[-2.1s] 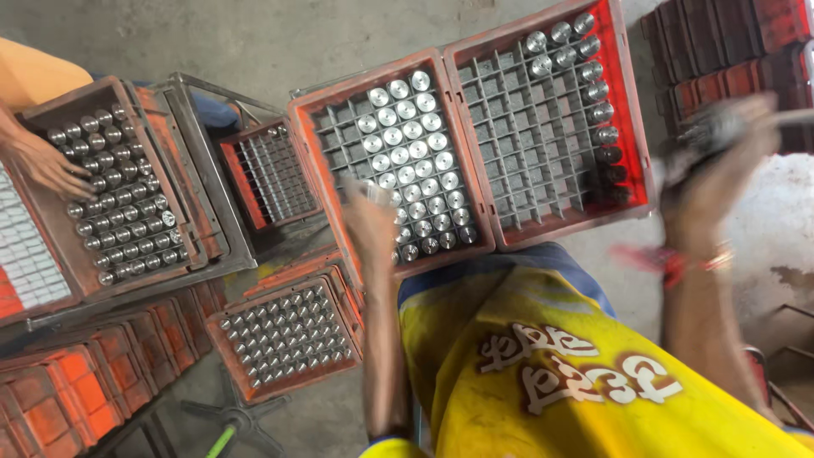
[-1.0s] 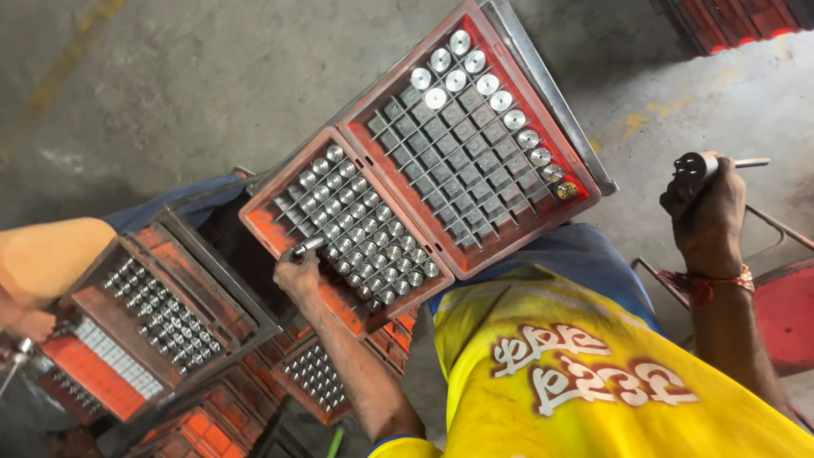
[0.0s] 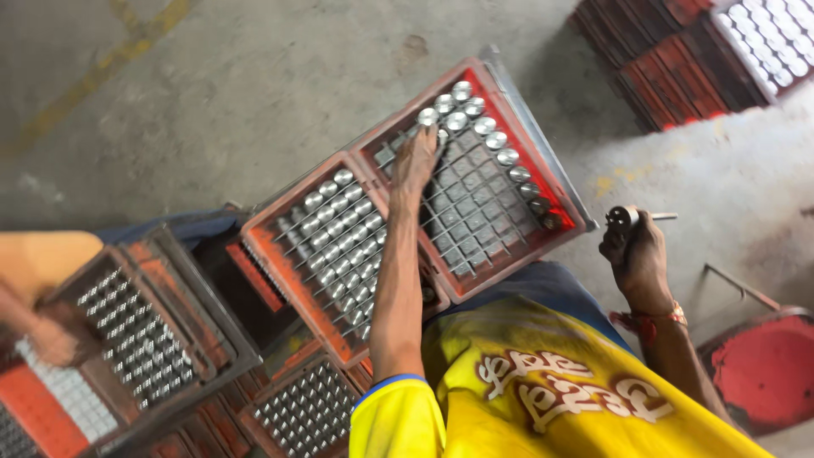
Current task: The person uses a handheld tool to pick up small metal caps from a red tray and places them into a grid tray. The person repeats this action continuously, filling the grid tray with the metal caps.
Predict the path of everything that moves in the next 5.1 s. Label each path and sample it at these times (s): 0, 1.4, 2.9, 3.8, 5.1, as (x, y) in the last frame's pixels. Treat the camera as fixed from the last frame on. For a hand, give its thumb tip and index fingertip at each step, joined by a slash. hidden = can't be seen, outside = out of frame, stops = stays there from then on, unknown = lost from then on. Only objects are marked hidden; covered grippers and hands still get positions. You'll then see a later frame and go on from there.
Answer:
metal pin wrench with cross handle: (622, 221) (631, 199) (552, 173) (651, 222) (410, 278)
shiny metal cylinder: (438, 135) (421, 200) (310, 271) hidden hidden
shiny metal cylinder: (457, 121) (457, 121) (457, 121) (460, 114) (402, 301)
left hand: (436, 134)/(433, 139) (426, 208)/(411, 190) (327, 263)/(306, 263) (472, 126)/(461, 101) (414, 296)/(407, 299)
right hand: (636, 207)/(621, 216) (645, 184)/(629, 192) (573, 155)/(556, 172) (666, 206)/(654, 213) (404, 266)/(424, 277)

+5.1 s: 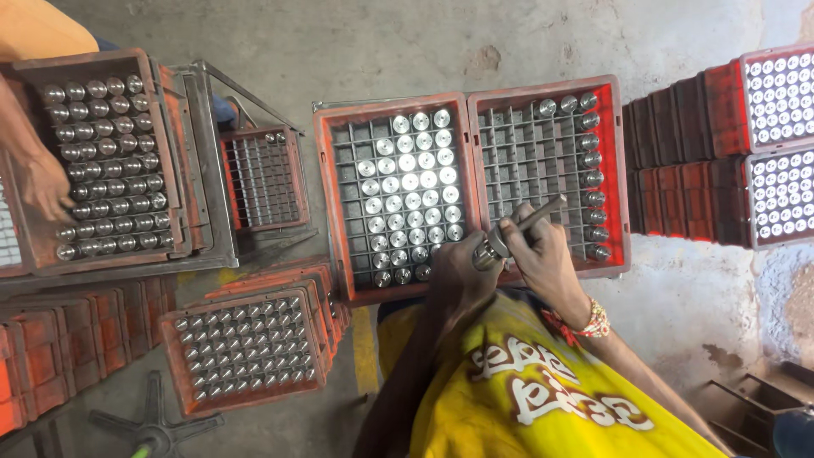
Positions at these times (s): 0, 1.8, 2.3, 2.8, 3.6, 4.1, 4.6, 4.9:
metal pin wrench with cross handle: (504, 238) hidden hidden hidden (662, 256) (561, 225) (477, 239) (470, 239)
shiny metal cylinder: (547, 108) (547, 108) (547, 108) (547, 108) (541, 107) (413, 185) (464, 256) (461, 252)
left hand: (502, 255)/(489, 256) (477, 275)/(465, 270) unknown

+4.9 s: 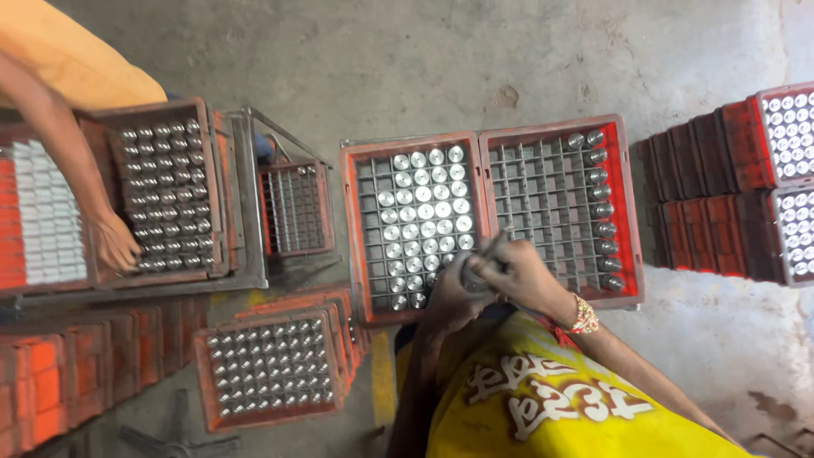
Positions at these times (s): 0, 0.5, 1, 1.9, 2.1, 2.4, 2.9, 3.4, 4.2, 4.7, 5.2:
metal pin wrench with cross handle: (478, 268) (704, 237) (656, 303) (621, 272) (588, 269) (531, 268) (663, 251) (680, 302) (684, 308) (731, 366) (662, 322)
shiny metal cylinder: (469, 280) (384, 185) hidden hidden (391, 182) stops
shiny metal cylinder: (575, 141) (575, 141) (575, 141) (521, 255) (523, 269) (514, 277) (453, 238) (377, 168) hidden hidden hidden
shiny metal cylinder: (594, 137) (594, 137) (594, 137) (594, 137) (594, 137) (594, 137) (594, 137) (594, 137) (594, 137) (586, 144) (516, 222)
left hand: (498, 288)/(484, 266) (386, 188)/(373, 176) (554, 163)/(564, 143) (537, 240)/(534, 242) (545, 270)/(530, 276) (541, 277)/(530, 278) (456, 240)/(450, 238) (390, 168)/(378, 155) (515, 158)/(518, 145) (574, 146)/(591, 137) (552, 232)/(543, 217)
right hand: (480, 261)/(482, 261) (733, 230)/(709, 231) (675, 298)/(659, 301) (630, 266)/(621, 269) (599, 255)/(597, 261) (536, 262)/(538, 265) (692, 249)/(667, 245) (713, 300)/(683, 296) (702, 307)/(687, 305) (747, 368)/(734, 363) (682, 321)/(662, 315)

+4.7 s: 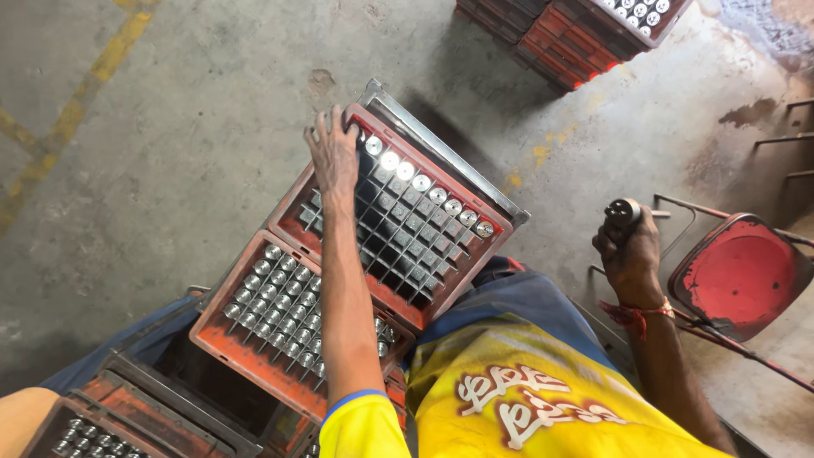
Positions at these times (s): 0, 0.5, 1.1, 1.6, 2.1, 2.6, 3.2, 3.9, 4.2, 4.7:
metal pin wrench with cross handle: (622, 214) (531, 243) (364, 351) (461, 191) (507, 204) (577, 200) (541, 208) (388, 352) (373, 378) (435, 197)
shiny metal cylinder: (359, 132) (322, 318) (373, 354) (352, 402) (344, 407) stops
shiny metal cylinder: (485, 229) (485, 229) (485, 229) (485, 229) (485, 229) (485, 229) (475, 245) (392, 355) (393, 370) (331, 392)
left hand: (353, 142)/(355, 123) (359, 293)/(341, 288) (381, 332)/(364, 332) (364, 392)/(339, 394) (346, 402)/(342, 398) (480, 245)/(477, 221) (476, 258)/(464, 235) (415, 349)/(396, 351) (419, 366)/(413, 358) (336, 394)/(311, 392)
right hand: (636, 203)/(621, 211) (545, 228)/(526, 238) (358, 346)/(371, 335) (467, 171)/(459, 188) (519, 180)/(508, 197) (589, 183)/(578, 194) (547, 191)/(539, 204) (384, 346)/(389, 345) (362, 379)/(372, 371) (438, 180)/(436, 197)

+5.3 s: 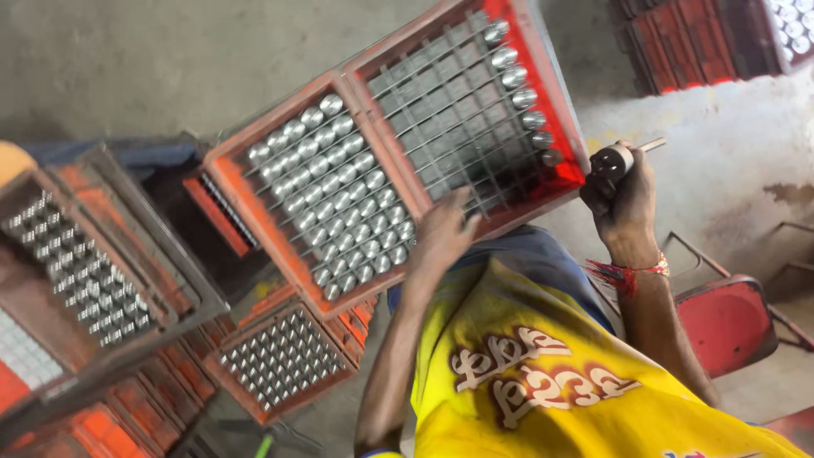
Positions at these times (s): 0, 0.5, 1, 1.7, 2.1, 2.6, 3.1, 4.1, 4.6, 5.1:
metal pin wrench with cross handle: (610, 165) (676, 158) (534, 196) (463, 249) (467, 240) (461, 232) (445, 233) (449, 237) (447, 235) (436, 256)
shiny metal cylinder: (551, 158) (552, 164) (473, 239) (447, 260) (447, 255) (443, 252) (430, 239) (423, 256) (426, 253) (425, 271)
left hand: (472, 216)/(463, 191) (550, 171)/(552, 152) (491, 218)/(472, 236) (450, 246)/(441, 253) (461, 249)/(444, 248) (454, 247)/(441, 248) (450, 240)/(435, 225) (435, 249)/(419, 252) (437, 243)/(422, 252) (440, 266)/(422, 261)
right hand: (630, 144)/(615, 156) (695, 139)/(677, 146) (547, 174)/(539, 185) (472, 231)/(480, 246) (468, 216)/(478, 235) (460, 213)/(473, 229) (443, 231)/(451, 229) (444, 230)/(453, 235) (442, 224)/(452, 231) (431, 250)/(448, 251)

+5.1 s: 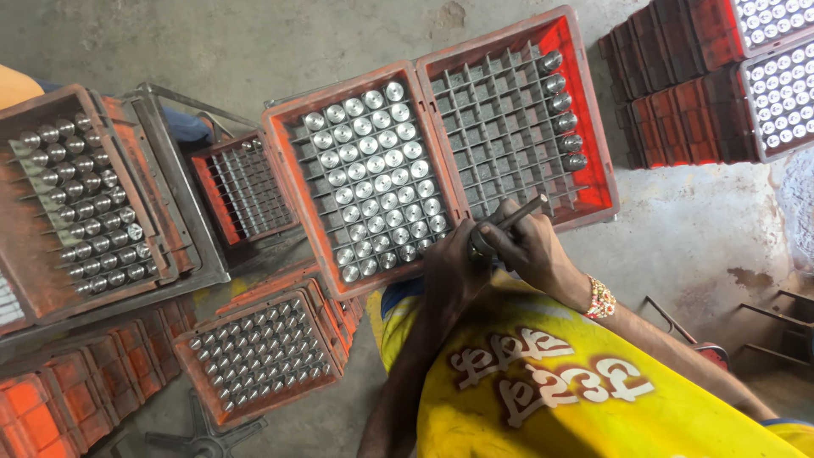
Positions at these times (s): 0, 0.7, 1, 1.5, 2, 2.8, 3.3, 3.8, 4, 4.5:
metal pin wrench with cross handle: (490, 237) (664, 146) (708, 151) (644, 193) (693, 206) (603, 191) (506, 239) (484, 233) (498, 226) hidden
shiny metal cylinder: (478, 248) (379, 259) (336, 247) hidden hidden (334, 240) (334, 240) (334, 240) (334, 240) hidden
shiny metal cylinder: (575, 162) (575, 162) (575, 162) (575, 162) (571, 146) (558, 234) (490, 258) (462, 249) (473, 241) (332, 254)
left hand: (492, 247)/(477, 238) (394, 261)/(365, 248) (334, 266)/(319, 249) (403, 224)/(391, 209) (560, 176)/(568, 163) (568, 230)/(556, 235) (514, 277)/(508, 271) (485, 260)/(467, 229) (497, 255)/(474, 228) (353, 251)/(332, 249)
right hand: (487, 229)/(501, 235) (690, 138)/(654, 149) (749, 138)/(712, 153) (668, 184)/(651, 186) (718, 198)/(689, 202) (613, 173)/(594, 189) (502, 239)/(500, 239) (491, 221)/(482, 222) (507, 208)/(501, 214) (771, 169)/(744, 172)

